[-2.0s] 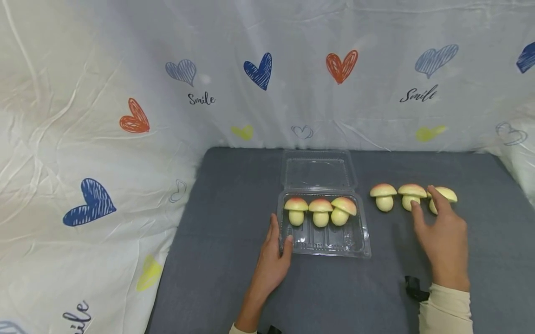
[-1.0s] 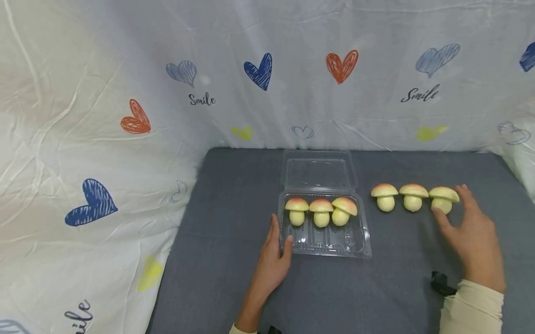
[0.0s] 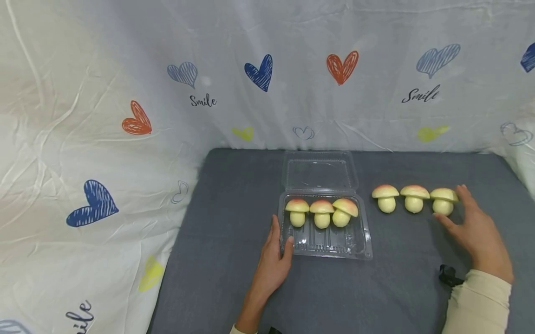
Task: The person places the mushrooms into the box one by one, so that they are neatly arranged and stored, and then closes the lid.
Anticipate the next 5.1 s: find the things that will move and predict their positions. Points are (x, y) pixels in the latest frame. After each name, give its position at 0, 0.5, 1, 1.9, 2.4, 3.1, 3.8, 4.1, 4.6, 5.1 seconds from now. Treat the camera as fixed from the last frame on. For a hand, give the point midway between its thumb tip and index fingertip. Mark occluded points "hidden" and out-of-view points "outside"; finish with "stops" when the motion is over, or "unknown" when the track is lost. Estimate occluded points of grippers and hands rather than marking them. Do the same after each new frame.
yellow toy mushroom with red cap: (444, 200) (444, 200) (444, 199) (446, 192) (427, 186) (391, 190) (347, 204) (327, 214) (312, 221) (304, 225)
right hand: (449, 199) (447, 198) (451, 200) (452, 196) (432, 189) (395, 195) (353, 208) (332, 218) (315, 225) (307, 228)

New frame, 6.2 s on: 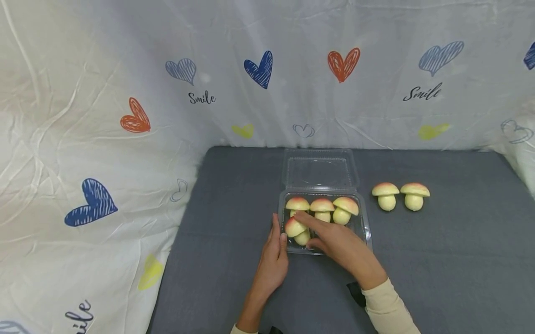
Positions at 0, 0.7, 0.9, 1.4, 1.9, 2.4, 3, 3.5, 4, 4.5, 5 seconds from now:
right hand: (299, 233) (296, 235) (298, 234) (332, 208) (393, 185) (416, 184) (413, 188) (415, 191) (416, 194) (419, 194) (421, 193)

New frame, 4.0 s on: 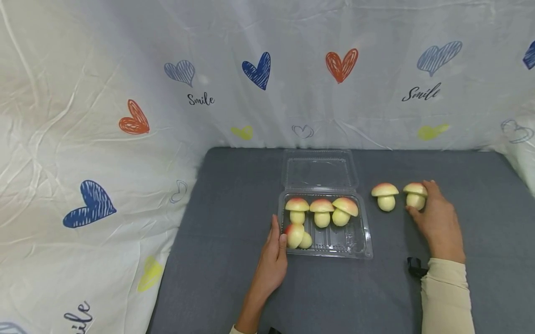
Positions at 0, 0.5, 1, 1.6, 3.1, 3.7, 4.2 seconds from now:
yellow toy mushroom with red cap: (415, 196) (416, 196) (418, 194) (418, 184) (362, 202) (338, 215) (325, 224)
right hand: (416, 194) (418, 195) (421, 193) (420, 185) (363, 204) (341, 218) (329, 228)

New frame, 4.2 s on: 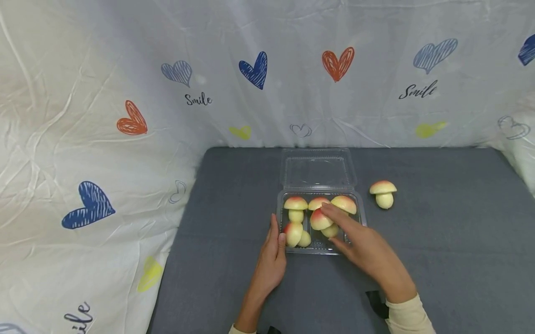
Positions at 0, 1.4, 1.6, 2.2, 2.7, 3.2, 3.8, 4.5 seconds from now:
yellow toy mushroom with red cap: (324, 223) (315, 228) (315, 229) (317, 233) stops
right hand: (327, 226) (317, 232) (318, 232) (321, 233) (322, 237) (325, 238) (343, 223) (377, 196)

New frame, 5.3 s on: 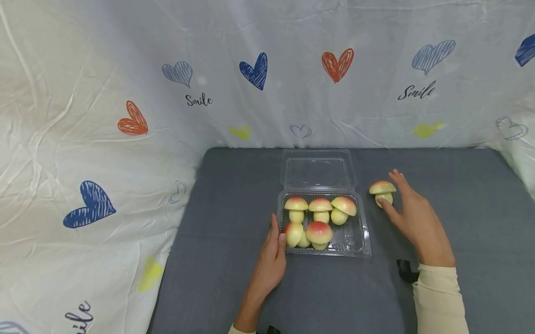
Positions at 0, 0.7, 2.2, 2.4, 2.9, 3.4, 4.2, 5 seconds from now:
yellow toy mushroom with red cap: (383, 194) (383, 193) (384, 192) (384, 192) (382, 191) (378, 189) (363, 200) (352, 217)
right hand: (384, 187) (381, 190) (383, 192) (384, 191) (383, 191) (379, 190) (363, 203) (353, 220)

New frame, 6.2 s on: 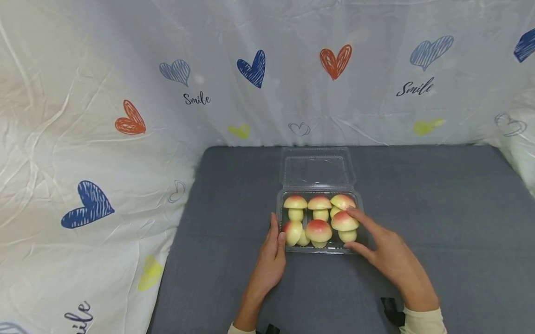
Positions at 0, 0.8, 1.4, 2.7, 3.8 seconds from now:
right hand: (348, 229) (346, 231) (355, 216) (356, 167) (373, 152)

